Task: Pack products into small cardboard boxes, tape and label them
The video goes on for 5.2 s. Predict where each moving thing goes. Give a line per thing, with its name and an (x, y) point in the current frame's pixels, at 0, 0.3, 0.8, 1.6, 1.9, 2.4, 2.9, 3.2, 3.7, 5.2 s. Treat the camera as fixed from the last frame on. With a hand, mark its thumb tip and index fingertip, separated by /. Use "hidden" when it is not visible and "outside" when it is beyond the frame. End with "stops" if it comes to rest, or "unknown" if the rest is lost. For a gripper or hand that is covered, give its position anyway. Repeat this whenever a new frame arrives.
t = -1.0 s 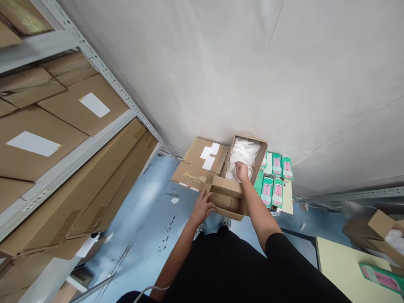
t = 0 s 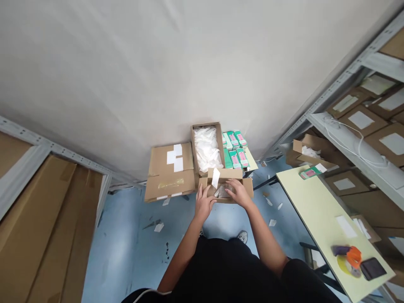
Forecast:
small cardboard box: (225, 188) (266, 191) (334, 209) (334, 197) (335, 195) (334, 194) (334, 194) (334, 194) (328, 200) (301, 186)
green and pink product box: (311, 172) (311, 172) (311, 172) (311, 172) (311, 172) (306, 162) (320, 174) (329, 203) (317, 204) (291, 187)
bunch of white packing pieces: (217, 183) (259, 193) (331, 209) (336, 194) (334, 183) (334, 183) (334, 183) hidden hidden hidden
left hand: (215, 200)/(216, 199) (251, 200)/(252, 199) (311, 209)/(311, 208) (312, 194)/(318, 196) (319, 180)/(322, 181) (315, 161)/(311, 156) (328, 158)/(326, 155) (335, 184)/(330, 183) (310, 194)/(315, 190) (281, 191)/(282, 192)
right hand: (226, 189)/(224, 182) (268, 196)/(265, 188) (349, 219)/(352, 211) (348, 210)/(355, 208) (339, 183)/(334, 183) (320, 160)/(314, 160) (340, 182)/(337, 185) (353, 206)/(349, 212) (346, 211)/(349, 218) (315, 189)/(314, 181)

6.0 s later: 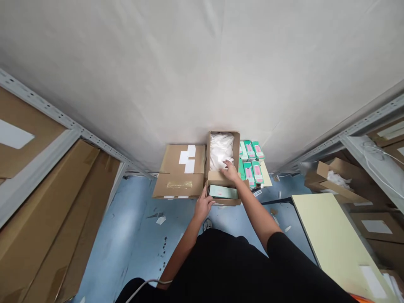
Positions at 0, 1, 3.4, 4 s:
small cardboard box: (223, 193) (224, 192) (354, 242) (356, 240)
green and pink product box: (223, 192) (224, 190) (353, 247) hidden
bunch of white packing pieces: (225, 164) (232, 171) (354, 241) (355, 240)
left hand: (213, 201)/(213, 203) (215, 201)/(216, 202) (323, 227)/(340, 228) (341, 228)/(360, 224)
right hand: (219, 168)/(221, 161) (232, 177)/(229, 175) (366, 260)/(376, 268) (358, 259)/(367, 266)

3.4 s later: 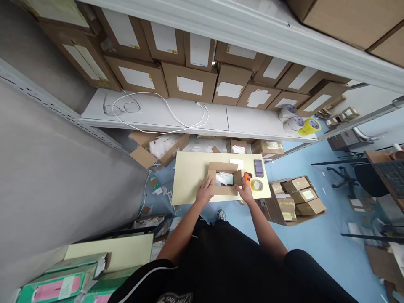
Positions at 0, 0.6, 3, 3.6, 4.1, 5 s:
small cardboard box: (224, 179) (256, 172) (280, 183) (279, 193) (263, 201) (301, 226)
orange and blue tape dispenser: (252, 181) (252, 181) (255, 181) (248, 173) (243, 176) (252, 180)
left hand: (212, 196)/(214, 181) (214, 181)/(212, 163) (218, 185)/(215, 177) (219, 187)/(218, 179) (216, 189)/(219, 178) unknown
right hand: (236, 185)/(239, 176) (234, 182)/(237, 175) (252, 185)/(255, 181) (249, 179)/(247, 176) (241, 184)/(243, 180) (253, 189)/(254, 184)

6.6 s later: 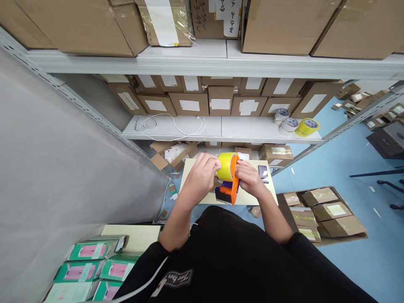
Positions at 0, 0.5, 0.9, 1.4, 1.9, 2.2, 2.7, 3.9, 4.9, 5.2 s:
left hand: (218, 166)/(221, 169) (217, 162)/(220, 160) (216, 161)/(219, 163) (214, 161)/(217, 166) (215, 161)/(218, 159) (213, 160)/(215, 163) (213, 161)/(215, 165) (217, 160)/(218, 163) (217, 161)/(218, 164) (214, 162)/(217, 166)

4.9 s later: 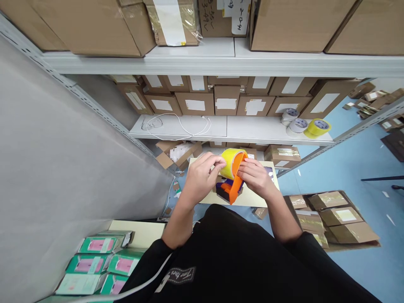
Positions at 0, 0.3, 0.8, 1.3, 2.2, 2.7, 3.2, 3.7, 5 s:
left hand: (223, 163)/(224, 166) (220, 164)/(222, 169) (223, 162)/(224, 154) (220, 157)/(222, 161) (224, 158)/(220, 158) (223, 155)/(209, 139) (217, 152)/(206, 144) (215, 168)/(207, 167) (214, 174)/(209, 173)
right hand: (238, 176)/(232, 176) (240, 175)/(231, 178) (242, 173)/(231, 174) (241, 170)/(231, 174) (235, 177)/(234, 171) (233, 179)/(231, 174) (229, 181)/(229, 173) (233, 183)/(239, 180) (229, 186)/(234, 183)

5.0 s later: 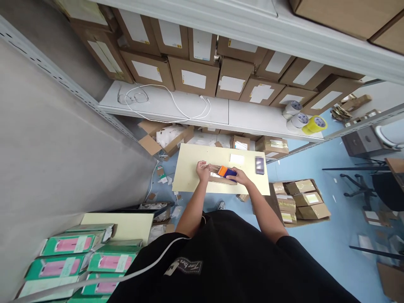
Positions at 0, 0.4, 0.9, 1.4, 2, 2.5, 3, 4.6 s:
small cardboard box: (222, 176) (222, 176) (221, 175) (223, 175) (213, 170) (213, 171) (232, 174) (211, 167)
orange and blue tape dispenser: (226, 172) (220, 171) (221, 172) (225, 173) (234, 172) (215, 165) (262, 188) (231, 174)
left hand: (211, 164)/(205, 163) (202, 167)/(195, 168) (207, 172)/(204, 174) (211, 169)/(212, 170) (200, 165)/(199, 166) (206, 162)/(206, 164) (224, 168)/(223, 169) (199, 160)/(196, 160)
right hand: (227, 177)/(231, 174) (221, 176)/(225, 173) (221, 176)/(224, 174) (227, 174)/(229, 175) (234, 173)/(239, 176) (213, 167)/(222, 166) (260, 185)/(267, 190) (232, 173)/(236, 177)

